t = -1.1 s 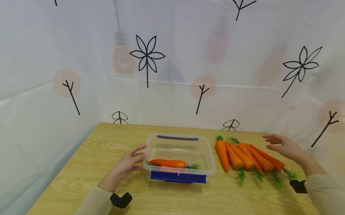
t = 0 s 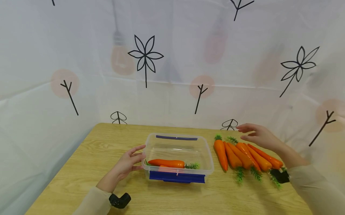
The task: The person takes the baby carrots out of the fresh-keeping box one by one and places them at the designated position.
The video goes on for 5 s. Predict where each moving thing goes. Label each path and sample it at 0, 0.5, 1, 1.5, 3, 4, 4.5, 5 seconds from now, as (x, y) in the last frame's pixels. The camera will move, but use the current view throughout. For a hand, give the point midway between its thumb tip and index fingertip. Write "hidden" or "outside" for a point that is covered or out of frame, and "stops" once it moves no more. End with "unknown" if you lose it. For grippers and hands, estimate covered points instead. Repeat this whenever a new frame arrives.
toy carrot with feathery green top: (168, 164) (168, 164) (168, 164) (168, 164) (168, 164) (168, 152) (173, 138) (189, 131)
right hand: (243, 133) (229, 133) (214, 134) (201, 134) (170, 154) (174, 153) (178, 139) (194, 133)

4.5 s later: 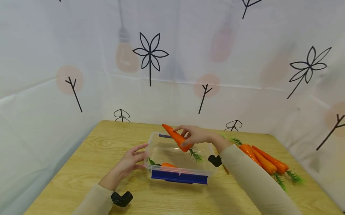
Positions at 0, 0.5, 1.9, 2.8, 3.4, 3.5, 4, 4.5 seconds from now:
toy carrot with feathery green top: (177, 138) (193, 131) (224, 149) (220, 159) stops
right hand: (182, 139) (198, 134) (229, 151) (226, 162) (232, 147) (231, 144) (219, 137) (202, 134)

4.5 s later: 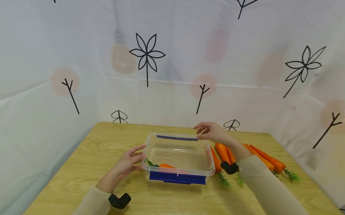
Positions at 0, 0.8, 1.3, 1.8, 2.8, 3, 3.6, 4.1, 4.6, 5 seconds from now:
toy carrot with broad green leaves: (171, 169) (171, 169) (171, 169) (173, 169) (183, 145) (187, 142) (201, 138) (217, 144) (234, 146) (250, 147)
right hand: (200, 134) (177, 144) (171, 160) (172, 167) (181, 138) (185, 133) (204, 129) (220, 133) (239, 137) (254, 139)

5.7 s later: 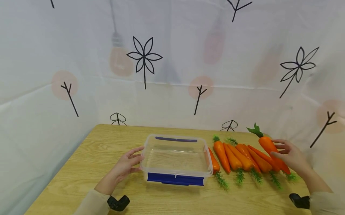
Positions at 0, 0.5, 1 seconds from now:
toy carrot with broad green leaves: (274, 154) (282, 154) (277, 156)
right hand: (277, 147) (284, 150) (282, 155)

